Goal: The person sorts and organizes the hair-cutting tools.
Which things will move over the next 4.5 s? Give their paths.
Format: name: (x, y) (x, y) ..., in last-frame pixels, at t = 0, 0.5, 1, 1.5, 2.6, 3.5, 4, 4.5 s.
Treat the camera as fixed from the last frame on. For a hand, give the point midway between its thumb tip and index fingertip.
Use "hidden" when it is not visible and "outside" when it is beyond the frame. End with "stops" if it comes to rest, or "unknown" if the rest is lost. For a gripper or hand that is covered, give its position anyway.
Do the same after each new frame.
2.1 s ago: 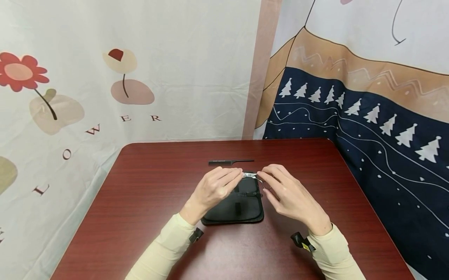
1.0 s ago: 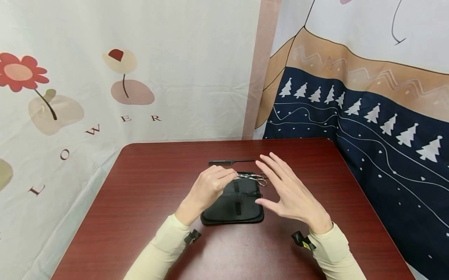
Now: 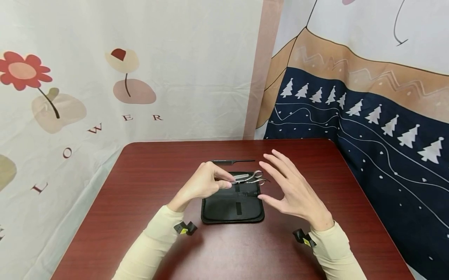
silver straight-blade hair scissors: (242, 181) (241, 186) (241, 189) (241, 190) (243, 189) (243, 187) (246, 184) (251, 182)
left hand: (227, 184) (227, 189) (228, 192) (228, 193) (229, 191) (229, 178) (220, 172) (209, 182)
right hand: (254, 181) (250, 187) (250, 188) (249, 189) (249, 191) (251, 191) (252, 190) (256, 187)

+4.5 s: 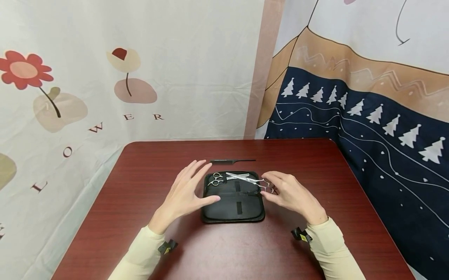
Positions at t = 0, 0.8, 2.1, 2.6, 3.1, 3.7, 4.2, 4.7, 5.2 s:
silver straight-blade hair scissors: (251, 181) (256, 181) (261, 188) (260, 190) (258, 187) (253, 185) (249, 185) (247, 185) (245, 185)
left hand: (209, 182) (205, 204) (204, 207) stops
right hand: (256, 187) (261, 188) (266, 194) (263, 192) (260, 190) (256, 185) (252, 185) stops

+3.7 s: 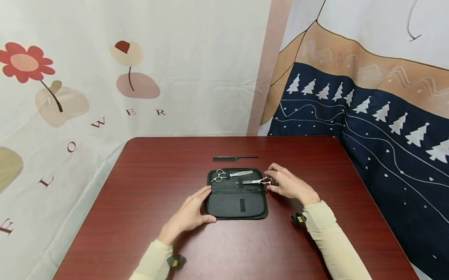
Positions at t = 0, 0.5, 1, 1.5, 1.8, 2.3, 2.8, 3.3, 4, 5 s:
silver straight-blade hair scissors: (257, 182) (252, 182) (250, 182) (249, 182) (247, 181) (243, 182) (239, 184) stops
right hand: (260, 182) (255, 182) (253, 180) (252, 180) (251, 179) (245, 181) (240, 183) (239, 183) (236, 183) (250, 191)

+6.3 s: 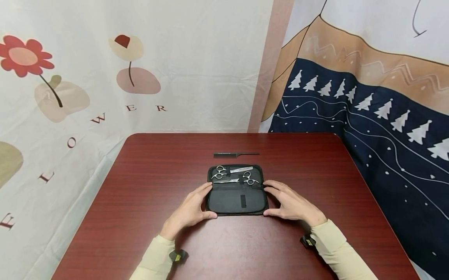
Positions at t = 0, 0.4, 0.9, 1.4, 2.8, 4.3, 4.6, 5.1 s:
left hand: (208, 201) (208, 201) (207, 199) (212, 180) (220, 149) (216, 156) stops

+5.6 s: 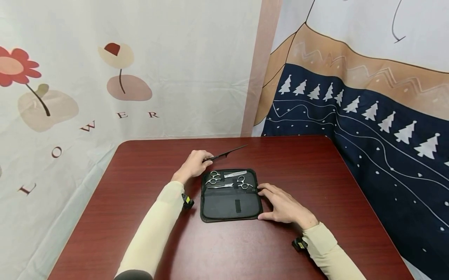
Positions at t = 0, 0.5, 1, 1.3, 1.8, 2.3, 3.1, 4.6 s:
black rat-tail comb: (226, 154) (226, 154) (228, 154) (233, 152) (237, 151) (239, 151) (241, 151) (248, 158)
left hand: (207, 160) (208, 164) (211, 168) (218, 169) (225, 170) (227, 171) (230, 173) (235, 178)
right hand: (253, 207) (253, 207) (253, 207) (252, 207) (253, 207) (253, 206) (250, 171) (242, 165)

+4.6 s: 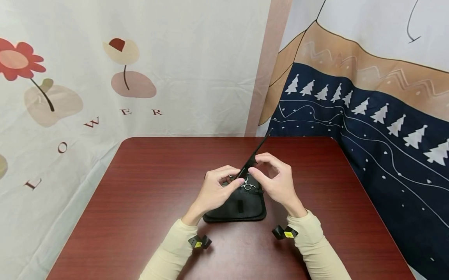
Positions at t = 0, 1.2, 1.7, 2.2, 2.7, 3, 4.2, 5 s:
left hand: (238, 179) (240, 180) (240, 173) (236, 169) (229, 166) (227, 165) (225, 164) (230, 173)
right hand: (246, 166) (246, 169) (247, 168) (250, 165) (251, 160) (252, 159) (251, 160) (244, 166)

